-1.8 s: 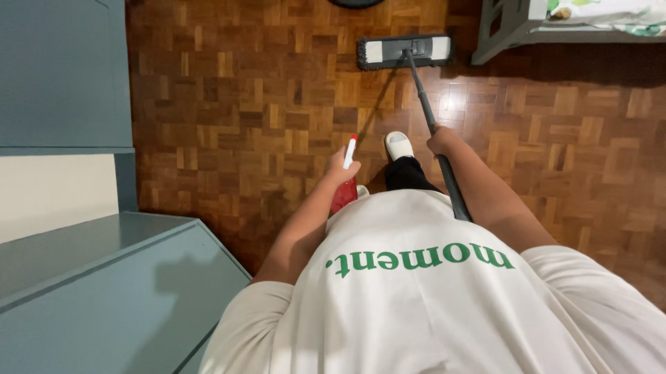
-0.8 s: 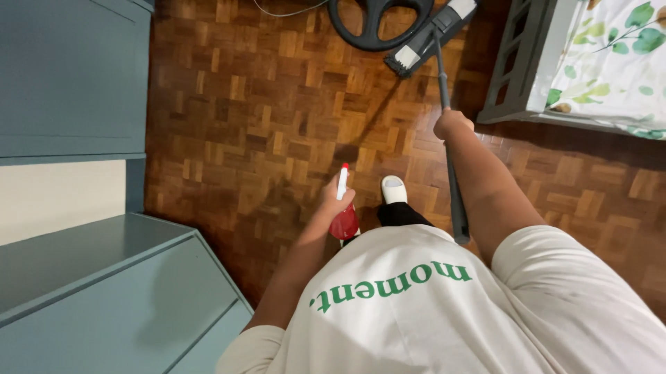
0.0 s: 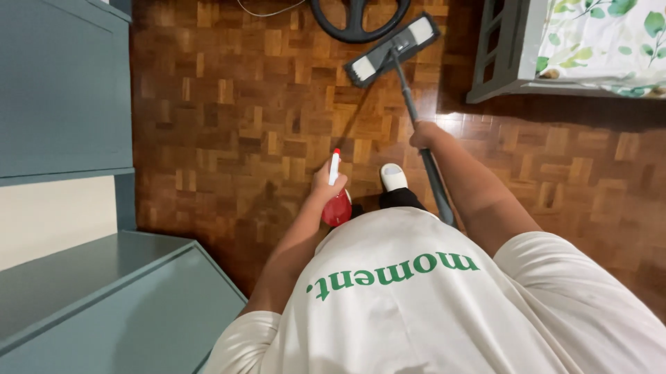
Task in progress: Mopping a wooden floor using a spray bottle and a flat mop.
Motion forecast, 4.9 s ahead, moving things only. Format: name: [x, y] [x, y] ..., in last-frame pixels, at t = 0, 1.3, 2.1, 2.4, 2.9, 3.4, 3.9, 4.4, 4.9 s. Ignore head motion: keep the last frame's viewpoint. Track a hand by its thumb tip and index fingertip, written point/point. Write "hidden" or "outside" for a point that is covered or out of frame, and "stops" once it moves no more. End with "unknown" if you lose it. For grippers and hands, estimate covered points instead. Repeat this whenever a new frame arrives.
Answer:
gray flat mop: [394, 52] [243, 127] [260, 94] [258, 98] [264, 102] [261, 95] [249, 72] [222, 36] [203, 10]
red spray bottle: [336, 195] [275, 198] [284, 175] [278, 182] [281, 187] [274, 184] [278, 174] [261, 186] [261, 185]
left hand: [344, 177]/[340, 158] [269, 180]/[254, 170] [283, 149]/[282, 142] [274, 161]/[273, 156] [280, 163]/[281, 160] [268, 160]/[264, 154] [275, 154]/[270, 147] [257, 168]/[251, 162] [256, 165]/[245, 160]
right hand: [413, 147]/[416, 136] [316, 147]/[312, 140] [339, 136]/[337, 124] [337, 148]/[336, 139] [338, 155]/[339, 149] [333, 148]/[335, 140] [318, 119]/[323, 114] [284, 84]/[291, 82] [258, 61]/[262, 62]

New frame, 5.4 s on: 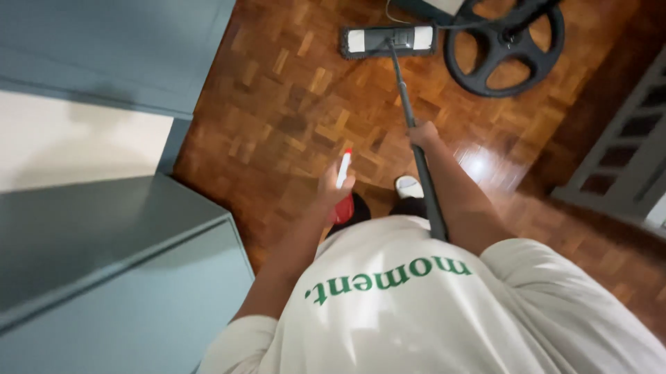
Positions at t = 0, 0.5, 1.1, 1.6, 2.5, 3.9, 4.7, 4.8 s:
gray flat mop: [390, 43] [392, 82] [399, 49] [404, 13] [393, 67] [377, 155] [365, 110] [365, 103]
red spray bottle: [342, 194] [322, 178] [322, 175] [338, 136] [300, 165] [325, 246] [298, 200] [297, 192]
left hand: [355, 178]/[347, 160] [338, 164]/[337, 148] [335, 161]/[335, 145] [350, 122]/[351, 103] [318, 155]/[323, 140] [338, 240]/[346, 224] [310, 188]/[310, 174] [309, 182]/[309, 165]
right hand: [406, 134]/[409, 131] [405, 180]/[407, 177] [406, 147]/[409, 144] [409, 104]/[410, 104] [384, 165]/[384, 169] [373, 237]/[375, 234] [365, 197]/[377, 187] [366, 192]/[378, 182]

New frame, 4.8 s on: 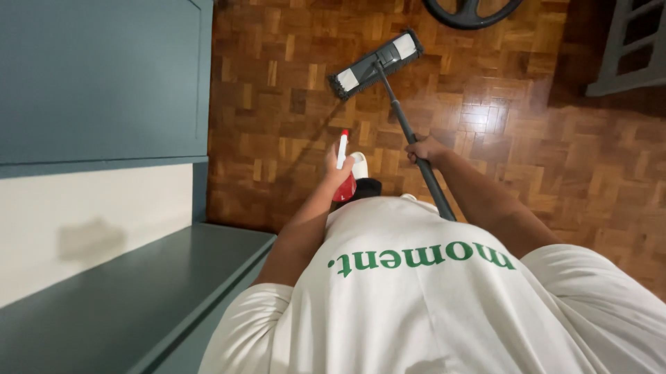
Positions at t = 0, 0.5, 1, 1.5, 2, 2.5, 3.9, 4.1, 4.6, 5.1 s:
gray flat mop: [377, 64] [373, 46] [370, 8] outside outside [340, 26] [334, 55] [342, 68] [358, 91] [358, 109]
red spray bottle: [343, 173] [339, 147] [340, 131] [356, 111] [353, 133] [337, 144] [328, 181] [348, 187] [384, 198] [387, 201]
left hand: [351, 159]/[345, 143] [350, 134]/[348, 115] [347, 117]/[343, 99] [359, 94]/[348, 76] [354, 117]/[339, 105] [336, 122]/[321, 109] [322, 151]/[315, 154] [338, 157]/[332, 160] [375, 171]/[370, 171] [374, 173]/[367, 174]
right hand: [409, 148]/[415, 137] [400, 134]/[404, 126] [405, 96]/[407, 92] [408, 62]/[408, 63] [394, 43]/[396, 45] [411, 92]/[414, 91] [407, 112]/[409, 110] [422, 124]/[423, 120] [453, 143]/[449, 137] [456, 159]/[444, 140]

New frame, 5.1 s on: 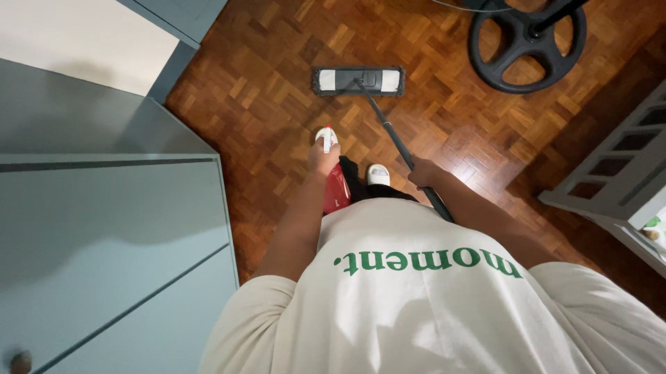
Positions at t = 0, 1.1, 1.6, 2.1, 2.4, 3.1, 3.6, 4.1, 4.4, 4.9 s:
gray flat mop: [359, 82] [329, 10] outside outside outside outside outside outside outside outside
red spray bottle: [333, 177] [273, 127] [264, 96] [254, 46] [250, 20] outside outside outside outside outside
left hand: [336, 145]/[331, 143] [272, 104]/[269, 92] [264, 76]/[258, 64] [261, 27]/[254, 14] [256, 2]/outside outside outside outside outside outside
right hand: [410, 177]/[412, 158] [361, 102]/[367, 99] [349, 66]/[355, 66] [341, 13]/[348, 14] [341, 1]/[346, 5] outside outside outside [353, 6]/[349, 6] [345, 6]/[355, 9]

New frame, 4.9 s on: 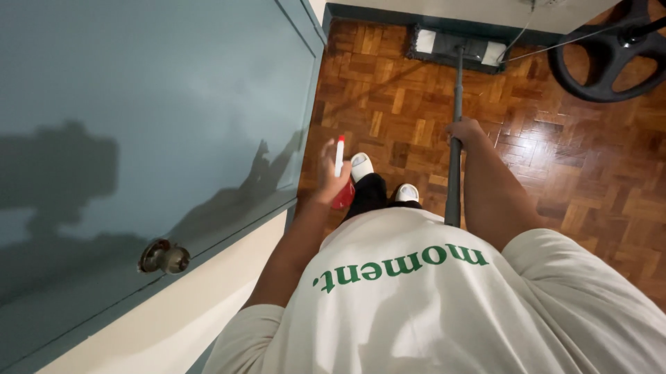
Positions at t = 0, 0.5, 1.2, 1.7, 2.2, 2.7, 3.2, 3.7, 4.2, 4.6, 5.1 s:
gray flat mop: [459, 49] [458, 47] [422, 36] [379, 26] [355, 24] [362, 33] [396, 41] [397, 43] [364, 49] [364, 73] [361, 108]
red spray bottle: [341, 181] [328, 171] [311, 168] [304, 171] [301, 176] [308, 167] [309, 169] [325, 170] [320, 185] [344, 201] [369, 231]
left hand: [349, 161]/[340, 145] [333, 146]/[334, 142] [318, 147]/[319, 140] [306, 152]/[304, 144] [306, 154]/[301, 149] [310, 146]/[310, 137] [316, 149]/[314, 139] [333, 154]/[332, 141] [325, 167]/[318, 153] [341, 185]/[328, 173] [365, 218]/[352, 206]
right hand: [446, 131]/[452, 125] [449, 133]/[455, 128] [414, 110]/[416, 110] [366, 91]/[371, 92] [375, 100]/[377, 97] [389, 114]/[394, 102] [410, 122]/[422, 114] [409, 143]/[414, 124] [405, 135]/[403, 116] [414, 149]/[409, 135] [429, 180]/[420, 162]

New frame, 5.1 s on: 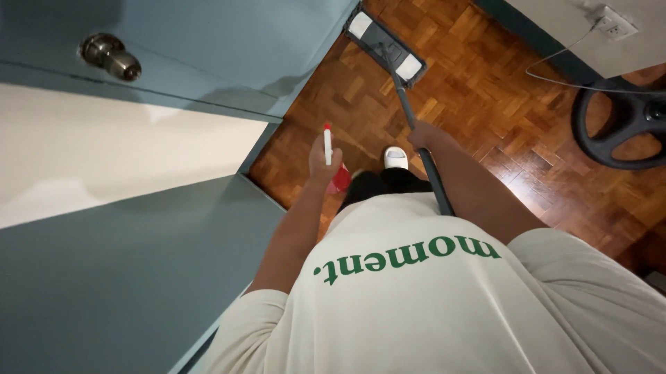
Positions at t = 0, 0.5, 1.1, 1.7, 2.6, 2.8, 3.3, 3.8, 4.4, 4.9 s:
gray flat mop: [385, 48] [365, 89] [356, 107] [380, 61] [405, 13] [406, 18] [411, 79] [413, 123] [425, 158] [440, 178]
red spray bottle: [335, 166] [325, 210] [327, 222] [348, 185] [360, 185] [363, 190] [358, 217] [372, 248] [415, 276] [421, 276]
left hand: [337, 151]/[330, 136] [329, 195]/[322, 181] [333, 208]/[327, 193] [350, 170]/[343, 155] [360, 169]/[347, 156] [364, 176]/[349, 162] [363, 204]/[349, 186] [380, 229]/[373, 220] [422, 250]/[418, 248] [424, 254]/[418, 243]
right hand: [412, 151]/[414, 131] [397, 178]/[395, 162] [391, 193]/[389, 178] [415, 135]/[415, 121] [437, 93]/[435, 85] [443, 108]/[440, 94] [441, 168]/[444, 153] [446, 214]/[447, 197] [474, 238]/[472, 219] [491, 255]/[488, 236]

